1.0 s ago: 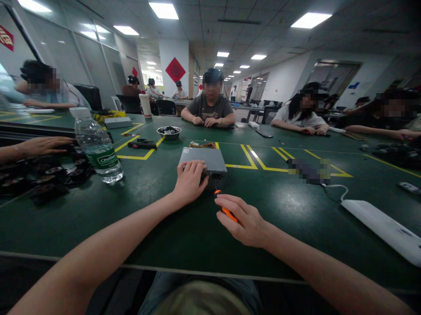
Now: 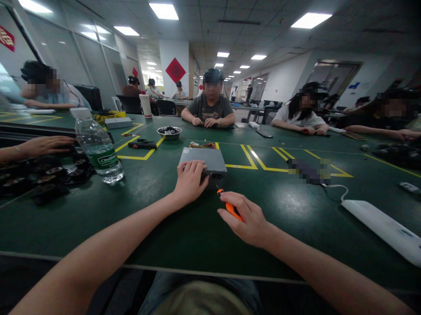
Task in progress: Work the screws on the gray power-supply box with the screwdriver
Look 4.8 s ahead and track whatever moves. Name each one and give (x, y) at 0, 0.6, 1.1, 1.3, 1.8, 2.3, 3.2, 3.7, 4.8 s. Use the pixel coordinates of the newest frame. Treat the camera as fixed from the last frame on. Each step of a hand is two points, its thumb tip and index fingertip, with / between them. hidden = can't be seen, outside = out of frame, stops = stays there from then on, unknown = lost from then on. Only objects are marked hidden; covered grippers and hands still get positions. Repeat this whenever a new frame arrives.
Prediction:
orange and black screwdriver: (224, 199) (225, 198) (224, 200) (231, 200) (242, 197) (234, 201) (229, 198) (232, 201) (236, 199)
right hand: (225, 214)/(220, 213) (227, 214)/(220, 213) (224, 213)/(220, 214) (232, 213)/(229, 216) (242, 208)/(240, 211) (230, 215)/(228, 216) (233, 215)/(221, 206) (235, 216)/(226, 209) (239, 212)/(235, 200)

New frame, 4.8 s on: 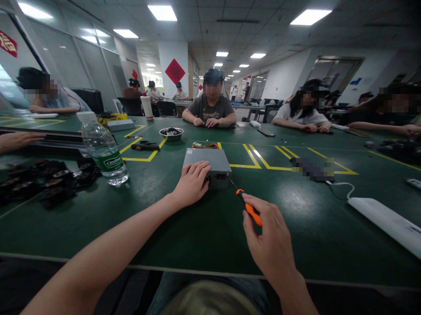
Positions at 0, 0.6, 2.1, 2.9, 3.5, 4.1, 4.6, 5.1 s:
right hand: (247, 212)/(242, 200) (246, 213)/(244, 209) (251, 216)/(246, 207) (247, 213)/(243, 211) (244, 215)/(236, 210) (242, 215)/(239, 206) (241, 215)/(236, 206) (243, 213)/(240, 205)

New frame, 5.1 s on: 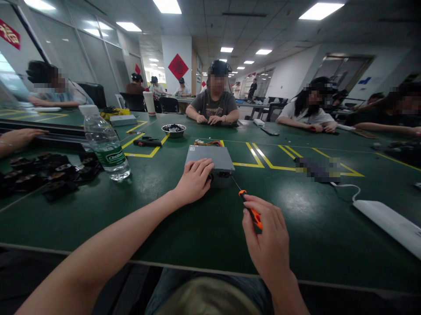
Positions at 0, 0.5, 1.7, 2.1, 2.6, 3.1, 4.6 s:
left hand: (210, 179)/(215, 166) (210, 179)/(215, 166) (220, 187)/(229, 177) (220, 187)/(228, 176) (219, 188)/(228, 177) (208, 175)/(210, 161) (208, 176)/(211, 162)
right hand: (248, 213)/(244, 205) (246, 213)/(243, 198) (244, 212)/(238, 205) (247, 208)/(240, 201) (249, 205)/(245, 203) (243, 216)/(236, 211) (241, 212)/(237, 214)

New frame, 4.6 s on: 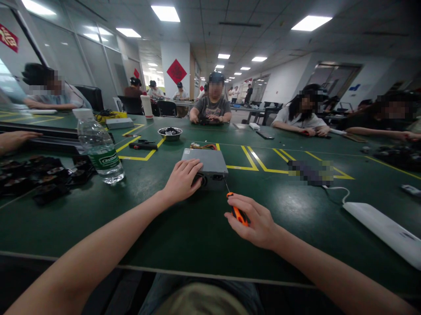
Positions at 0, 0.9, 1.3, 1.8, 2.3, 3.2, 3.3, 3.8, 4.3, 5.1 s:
orange and black screwdriver: (233, 202) (232, 207) (229, 209) (227, 208) (223, 206) (224, 204) (223, 201) (221, 195) stops
left hand: (201, 178)/(204, 165) (200, 179)/(204, 165) (200, 178)/(204, 166) (199, 179)/(204, 166) (200, 179)/(205, 165) (201, 180)/(208, 166) (204, 182)/(212, 169) stops
right hand: (232, 215)/(227, 216) (225, 229)/(227, 227) (225, 232)/(224, 231) (224, 233)/(223, 233) (221, 229)/(221, 229) (227, 221)/(223, 221) (228, 217)/(225, 217) (221, 204)/(216, 207) (219, 213)/(214, 213) (223, 210)/(218, 211)

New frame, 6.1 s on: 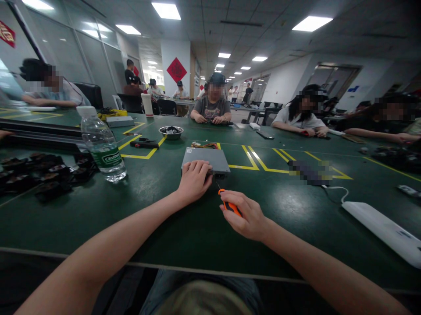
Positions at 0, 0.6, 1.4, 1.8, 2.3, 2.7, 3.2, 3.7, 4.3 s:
orange and black screwdriver: (226, 198) (227, 199) (246, 197) (244, 196) (233, 203) (238, 202) (236, 204) stops
right hand: (224, 211)/(223, 216) (228, 207)/(227, 213) (247, 204)/(249, 211) (243, 202)/(246, 210) (232, 216)/(229, 218) (232, 213)/(234, 211) (227, 222)/(230, 220) (224, 223)/(227, 220) (227, 218)/(228, 212)

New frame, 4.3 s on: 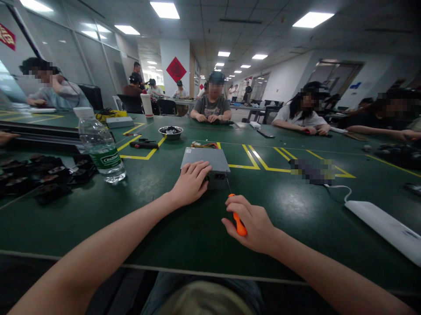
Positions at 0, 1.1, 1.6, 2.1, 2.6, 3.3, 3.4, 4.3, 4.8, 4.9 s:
orange and black screwdriver: (234, 205) (236, 204) (237, 203) (240, 201) stops
right hand: (226, 220)/(227, 213) (232, 216)/(234, 214) (233, 214)/(236, 211) (237, 210)/(242, 203) (241, 206)/(248, 196) (245, 214)/(246, 207) (245, 215)/(242, 209) (245, 210)/(249, 202) (248, 211)/(246, 205) (246, 213)/(245, 209)

